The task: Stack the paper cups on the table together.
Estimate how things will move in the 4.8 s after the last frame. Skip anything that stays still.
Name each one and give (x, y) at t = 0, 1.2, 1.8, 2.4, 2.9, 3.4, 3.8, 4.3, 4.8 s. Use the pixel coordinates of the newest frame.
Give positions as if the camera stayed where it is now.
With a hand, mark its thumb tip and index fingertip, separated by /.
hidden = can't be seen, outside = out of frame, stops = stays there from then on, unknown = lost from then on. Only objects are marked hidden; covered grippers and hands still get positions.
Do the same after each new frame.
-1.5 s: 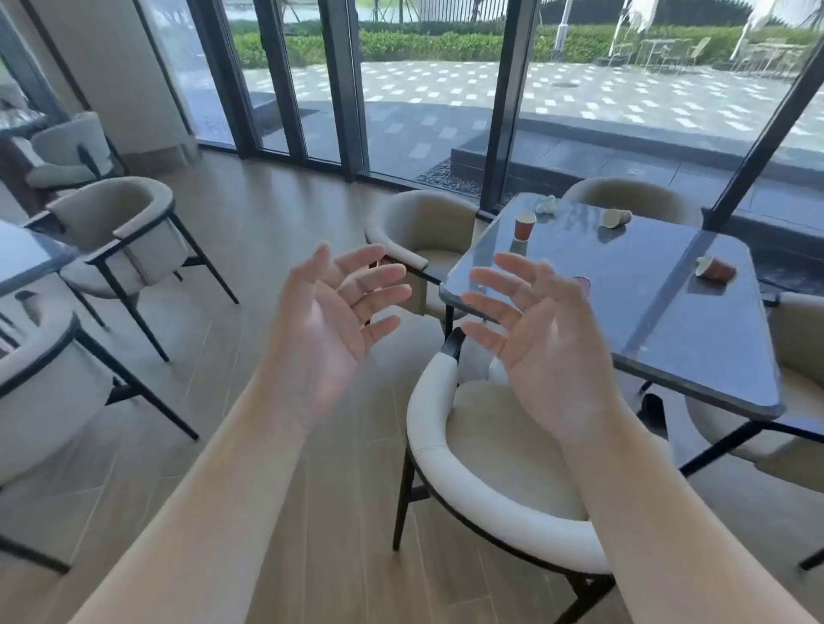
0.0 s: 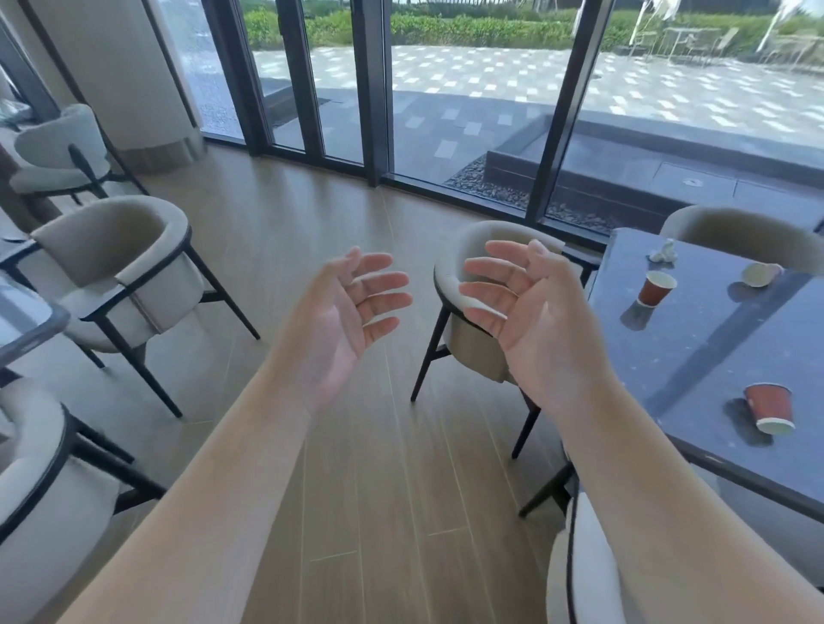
red paper cup: (770, 408) (770, 408) (770, 408) (770, 408) (770, 408) (770, 408) (773, 404) (750, 411) (754, 318)
left hand: (356, 255)/(393, 264) (609, 141)/(623, 152) (619, 128)/(631, 143) (669, 147)/(679, 162) (745, 184)/(752, 200) (794, 270)/(798, 279) (793, 290)/(795, 300) (778, 278)/(780, 292) (751, 260)/(753, 271)
right hand: (527, 250)/(483, 247) (691, 153)/(668, 155) (680, 144)/(665, 148) (725, 161)/(717, 165) (809, 224)/(799, 225) outside (779, 385)/(808, 397) (742, 398)/(772, 404) (746, 294)/(774, 304)

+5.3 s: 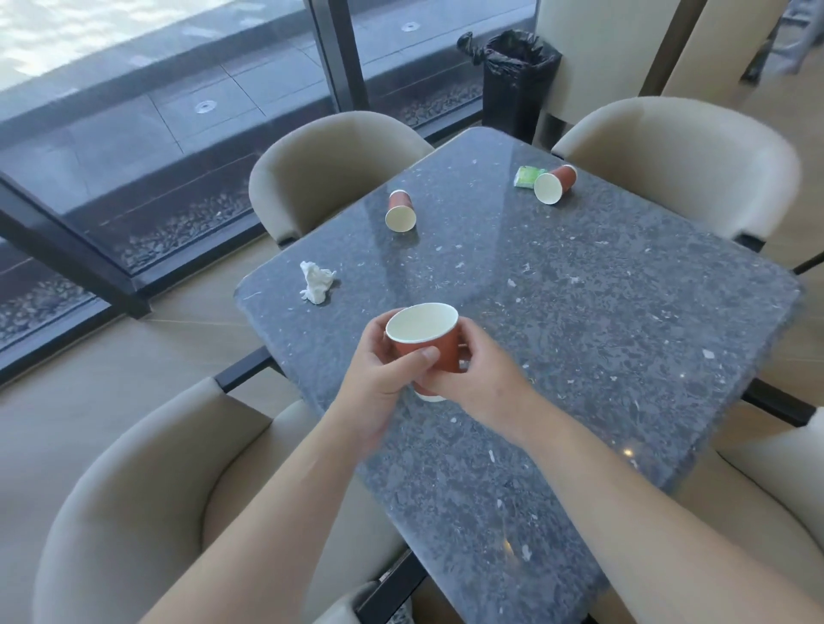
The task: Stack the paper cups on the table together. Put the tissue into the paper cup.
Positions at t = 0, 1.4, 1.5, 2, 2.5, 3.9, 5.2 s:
red paper cup: (426, 347) (307, 359) (308, 360) (307, 364) (303, 384) (195, 488) outside
red paper cup: (379, 366) (379, 366) (380, 363) (378, 366) (311, 300) (175, 461) outside
left hand: (434, 358)/(416, 319) (299, 351)/(299, 334) (298, 352)/(298, 336) (298, 355)/(296, 340) (298, 389)/(286, 358) (173, 517)/(150, 458) outside
right hand: (412, 370)/(427, 326) (366, 383)/(384, 332) (362, 384)/(380, 331) (360, 379)/(377, 335) (286, 319)/(317, 261) (133, 502)/(177, 425) outside

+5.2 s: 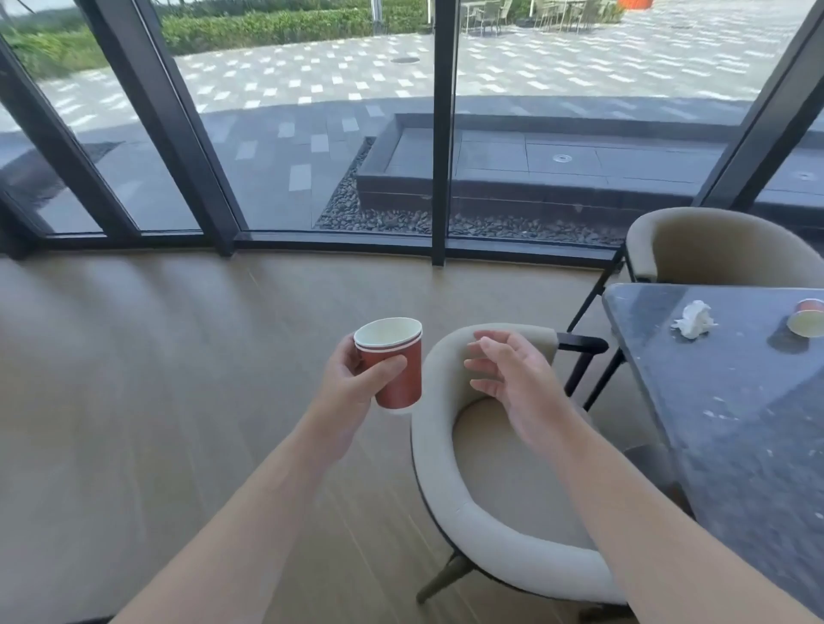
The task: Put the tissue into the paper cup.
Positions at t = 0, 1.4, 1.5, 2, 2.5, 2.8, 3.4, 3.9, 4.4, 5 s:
red paper cup: (394, 374) (291, 238) (298, 220) (334, 188) (365, 148) (396, 146) (504, 139) (572, 150) (628, 157) (677, 189)
red paper cup: (389, 340) (290, 219) (297, 203) (335, 173) (370, 134) (403, 133) (514, 127) (586, 138) (644, 148) (697, 185)
left hand: (404, 368)/(391, 336) (290, 231)/(295, 225) (297, 214)/(303, 210) (331, 181)/(341, 181) (360, 139)/(378, 143) (391, 139)/(409, 140) (501, 130)/(518, 136) (570, 141)/(588, 149) (628, 147)/(647, 159) (680, 180)/(697, 193)
right hand: (483, 344)/(473, 337) (352, 230)/(351, 227) (358, 216)/(356, 215) (386, 188)/(385, 186) (399, 151)/(400, 151) (423, 151)/(424, 150) (538, 153)/(539, 152) (598, 173)/(599, 171) (648, 188)/(649, 187) (674, 255)/(678, 256)

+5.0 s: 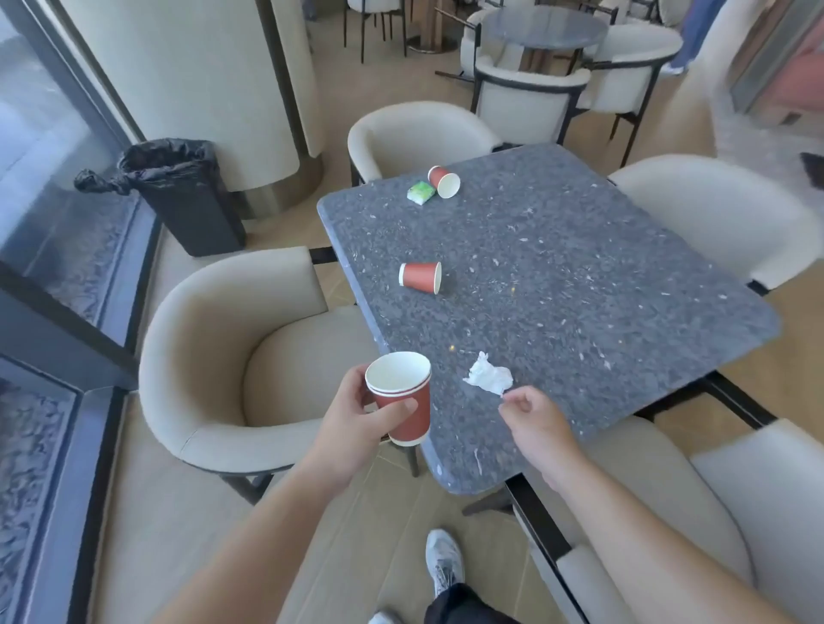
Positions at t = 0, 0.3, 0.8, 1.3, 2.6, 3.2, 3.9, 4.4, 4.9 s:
red paper cup: (404, 408) (429, 357) (432, 333) (416, 333) (160, 291) (264, 229) (376, 213) (373, 206) (336, 172)
red paper cup: (398, 374) (425, 329) (427, 308) (410, 307) (160, 270) (261, 212) (376, 201) (371, 193) (333, 156)
crumpled white tissue: (488, 376) (486, 372) (473, 378) (453, 331) (198, 273) (276, 223) (377, 213) (371, 203) (333, 164)
red paper cup: (421, 277) (421, 277) (421, 277) (421, 277) (421, 277) (421, 277) (420, 270) (416, 256) (355, 227)
left hand: (413, 406)/(392, 374) (438, 360)/(414, 338) (435, 338)/(410, 322) (421, 341)/(394, 320) (194, 303)/(188, 270) (282, 242)/(271, 217) (385, 225)/(375, 212) (379, 219)/(371, 203) (344, 186)/(336, 169)
right hand: (502, 406)/(501, 400) (498, 374)/(502, 371) (486, 382)/(478, 369) (466, 333)/(470, 336) (212, 263)/(201, 254) (319, 224)/(313, 218) (420, 279)/(432, 258) (410, 270)/(434, 247) (345, 233)/(364, 209)

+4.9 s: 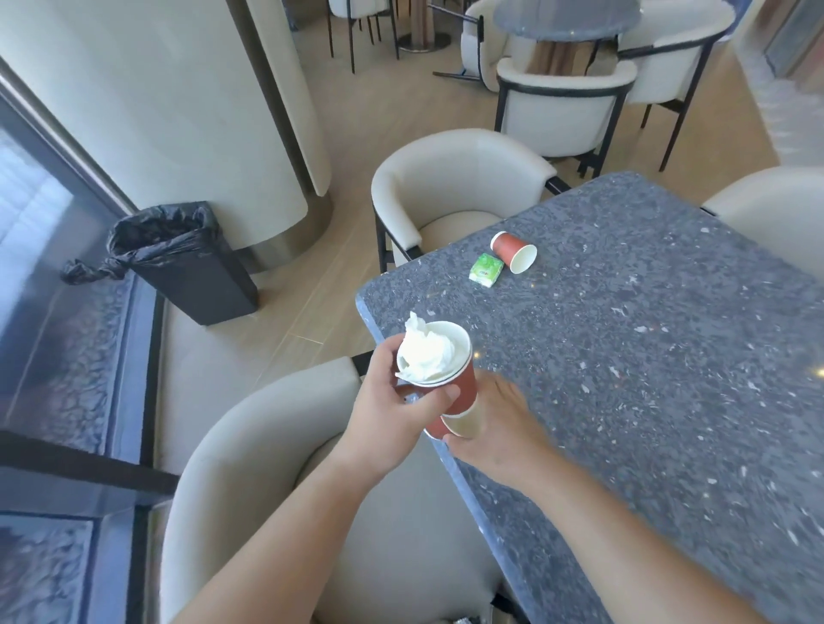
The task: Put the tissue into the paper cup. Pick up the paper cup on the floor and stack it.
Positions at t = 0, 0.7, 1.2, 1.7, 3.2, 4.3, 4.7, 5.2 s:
red paper cup: (445, 387) (356, 468) (378, 452) (416, 334) (395, 294) (395, 294) hidden hidden
red paper cup: (435, 358) (352, 445) (376, 430) (415, 319) (393, 283) (393, 283) hidden hidden
crumpled white tissue: (425, 349) (342, 434) (370, 418) (412, 308) (390, 277) (390, 277) hidden hidden
red paper cup: (457, 419) (363, 483) (377, 467) (416, 346) (395, 300) (395, 300) (395, 300) hidden
left hand: (454, 395)/(424, 345) (347, 496)/(322, 415) (302, 464)/(308, 415) (303, 351)/(311, 335) (200, 371)/(214, 354) outside unknown
right hand: (444, 432)/(458, 373) (329, 498)/(362, 398) (354, 470)/(377, 398) (400, 343)/(420, 301) (287, 325)/(285, 321) outside outside outside

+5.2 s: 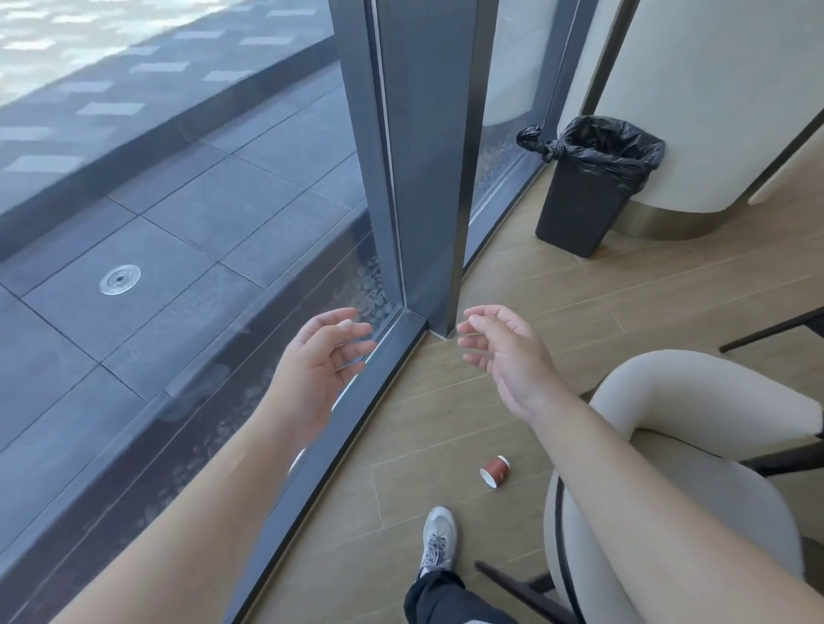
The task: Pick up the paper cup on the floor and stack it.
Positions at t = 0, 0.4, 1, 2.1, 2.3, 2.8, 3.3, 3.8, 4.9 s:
red paper cup: (496, 471) (496, 471) (496, 471) (496, 471) (495, 467) (489, 428) (488, 402) (500, 398) (521, 401)
left hand: (351, 330)/(358, 315) (402, 228)/(405, 227) (467, 228)/(474, 228) (479, 394)/(483, 395) (477, 391)/(481, 392) (476, 391)/(481, 390) (478, 408)/(488, 393) (498, 410)/(501, 390) (519, 411)/(524, 393)
right hand: (473, 320)/(463, 316) (495, 249)/(486, 248) (512, 259)/(508, 259) (493, 463)/(505, 469) (485, 465)/(499, 470) (484, 423)/(497, 429) (476, 394)/(496, 386) (543, 422)/(545, 428) (597, 466)/(619, 477)

